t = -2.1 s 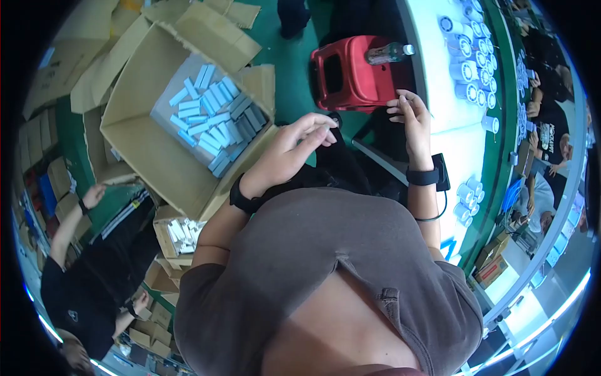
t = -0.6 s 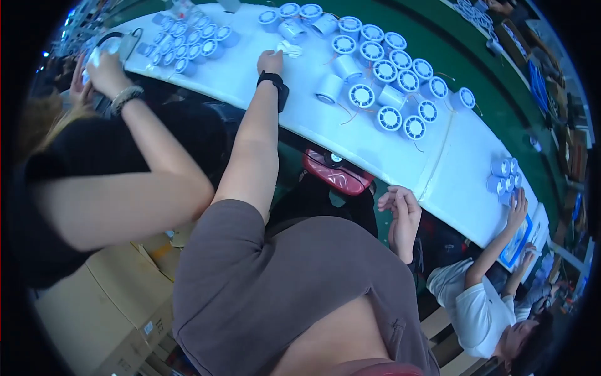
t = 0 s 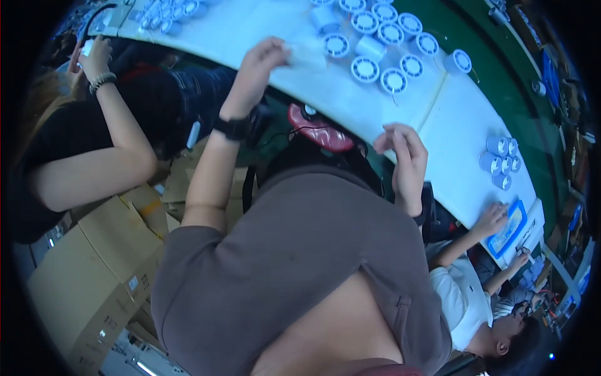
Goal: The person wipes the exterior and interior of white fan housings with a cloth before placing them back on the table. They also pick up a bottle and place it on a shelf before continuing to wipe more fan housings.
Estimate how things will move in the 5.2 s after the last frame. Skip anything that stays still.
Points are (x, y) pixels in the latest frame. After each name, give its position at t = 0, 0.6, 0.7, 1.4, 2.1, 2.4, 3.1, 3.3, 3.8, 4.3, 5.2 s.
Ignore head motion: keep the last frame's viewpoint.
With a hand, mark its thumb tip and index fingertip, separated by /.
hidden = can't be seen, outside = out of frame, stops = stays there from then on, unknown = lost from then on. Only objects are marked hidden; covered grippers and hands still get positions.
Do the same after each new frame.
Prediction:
white wiping cloth: (304, 55) (367, 158) (368, 154) (364, 150) (367, 116) (299, 117) (419, 196) (476, 166) (476, 236) (464, 225) (447, 210)
white cylindrical fan housing: (299, 42) (299, 42) (299, 42) (299, 42) (299, 79) (314, 102) (403, 156) (388, 134) (399, 159) (435, 165) (422, 181)
left hand: (284, 45)/(287, 46) (358, 127)/(356, 126) (355, 127)/(354, 127) (302, 70)/(289, 64) (282, 67)/(295, 77) (311, 89)/(317, 92) (392, 149)/(388, 114) (377, 118)/(376, 104) (403, 134)/(408, 150) (430, 148)/(425, 126) (413, 166)/(404, 144)
right hand: (395, 135)/(384, 129) (370, 127)/(358, 112) (368, 127)/(358, 114) (384, 129)/(379, 125) (392, 116)/(394, 108) (326, 118)/(318, 99) (423, 142)/(404, 136) (451, 145)/(437, 126) (433, 189)/(422, 174) (431, 161)/(422, 145) (436, 170)/(434, 161)

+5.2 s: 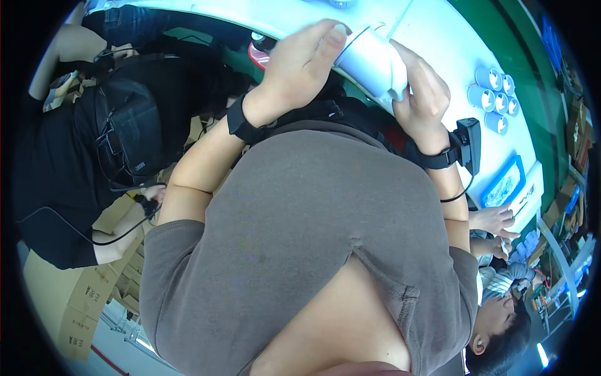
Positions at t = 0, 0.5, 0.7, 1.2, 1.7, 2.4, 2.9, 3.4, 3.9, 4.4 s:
white wiping cloth: (398, 73) (372, 135) (390, 106) (399, 58) (328, 46) outside outside (291, 6) outside outside
white cylindrical fan housing: (366, 60) (383, 98) (376, 80) (344, 55) (326, 64) outside outside outside stops
white cylindrical fan housing: outside outside outside outside outside outside outside outside outside (188, 13)
left hand: (348, 39)/(345, 29) (384, 109)/(381, 61) (374, 104)/(377, 48) (358, 83)/(343, 27) (343, 77)/(325, 16) outside outside outside outside (194, 35)/outside
right hand: (399, 67)/(390, 46) (376, 92)/(363, 80) (392, 94)/(374, 81) (402, 66)/(389, 45) (330, 56)/(342, 56) outside outside outside/(314, 3) outside outside

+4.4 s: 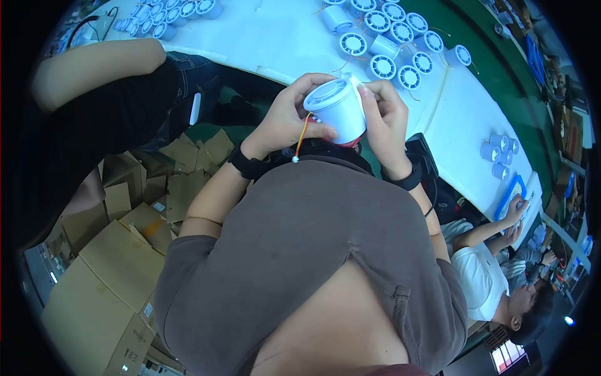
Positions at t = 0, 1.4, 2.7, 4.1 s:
white wiping cloth: (355, 86) hidden hidden (410, 106)
white cylindrical fan housing: (335, 111) (378, 113) (374, 163) (222, 1)
left hand: (338, 134)/(336, 81) (371, 124)/(372, 83) (369, 177)/(376, 116) outside
right hand: (355, 93)/(355, 93) (372, 129)/(368, 114) (376, 139)/(358, 141) (413, 100)/(413, 110)

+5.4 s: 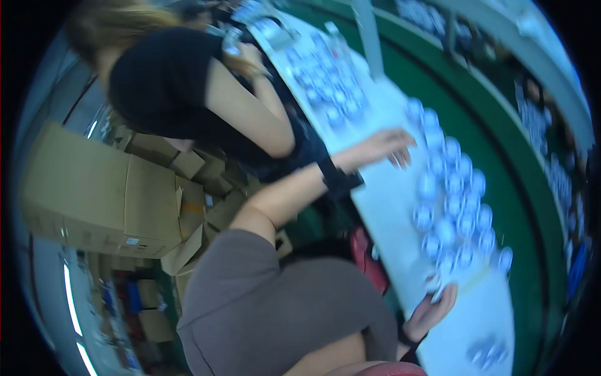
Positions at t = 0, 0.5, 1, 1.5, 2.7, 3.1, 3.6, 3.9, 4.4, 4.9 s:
white wiping cloth: (437, 280) (428, 315) (418, 308) (415, 275) (395, 274) (401, 260) (428, 279) (366, 293) (404, 259) (414, 262)
white cylindrical fan housing: (423, 216) (424, 214) (424, 212) (377, 244) (379, 272) (380, 279) (401, 288) (389, 300) (384, 278) (387, 224)
left hand: (409, 148)/(411, 149) (419, 226)/(427, 199) (427, 221)/(428, 192) (378, 215)/(388, 218) (390, 238)/(397, 258) (400, 249)/(400, 265) (394, 275)/(401, 264) (390, 296)/(409, 267) (385, 281)/(403, 258) (393, 233)/(394, 200)
right hand: (449, 289)/(450, 279) (435, 320)/(435, 314) (427, 311)/(425, 304) (403, 287)/(411, 280) (388, 292)/(399, 277) (394, 286)/(398, 271) (412, 291)/(414, 278) (396, 290)/(397, 278) (393, 280)/(409, 262) (421, 276)/(423, 261)

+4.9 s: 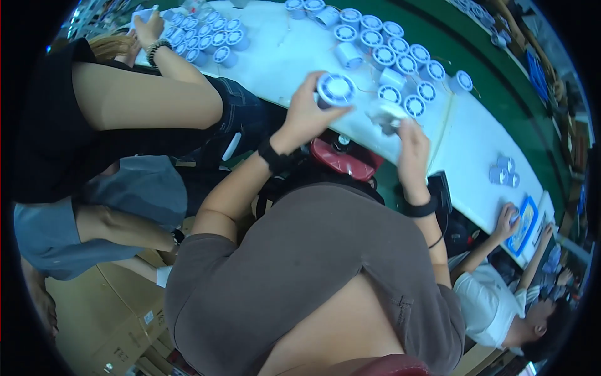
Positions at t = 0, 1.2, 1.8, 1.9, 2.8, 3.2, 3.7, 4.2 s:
white wiping cloth: (387, 116) (421, 156) (319, 108) (320, 107) (389, 124) (402, 123) (420, 122) (437, 121)
white cylindrical fan housing: (335, 91) (239, 54) stops
white cylindrical fan housing: (348, 55) (334, 56) (314, 119) (315, 119) (386, 142) (388, 158) (360, 136) (384, 123)
left hand: (348, 102)/(328, 76) (341, 63)/(313, 54) (316, 87)/(322, 96) (316, 85)/(322, 95) (392, 109)/(377, 112) (400, 147)/(384, 117) (374, 140)/(353, 120) (376, 93)/(384, 114)
right hand: (403, 123)/(394, 110) (441, 158)/(427, 145) (339, 131)/(334, 106) (336, 132)/(330, 105) (395, 135)/(389, 115) (397, 133)/(382, 137) (373, 122)/(362, 130) (436, 137)/(435, 118)

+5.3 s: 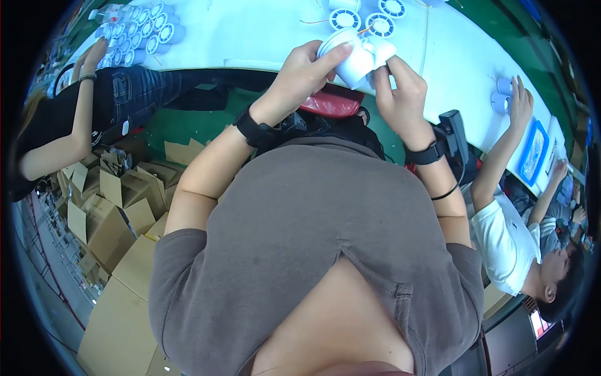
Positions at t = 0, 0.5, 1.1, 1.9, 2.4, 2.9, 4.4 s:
white wiping cloth: (379, 53) (388, 76) (336, 55) (359, 52) (332, 68) (345, 85) (260, 62)
white cylindrical fan housing: (347, 57) (315, 52) (322, 69) (190, 1) (179, 9) stops
white cylindrical fan housing: outside outside outside outside outside outside (259, 63)
left hand: (346, 54)/(341, 60) (336, 76)/(310, 30) (337, 79)/(312, 51) outside/(189, 1) outside outside (252, 65)/(265, 48)
right hand: (385, 64)/(380, 57) (384, 83)/(372, 71) (343, 76)/(337, 63) (375, 43)/(366, 36) (354, 65)/(349, 49) (366, 84)/(364, 69) (291, 64)/(266, 43)

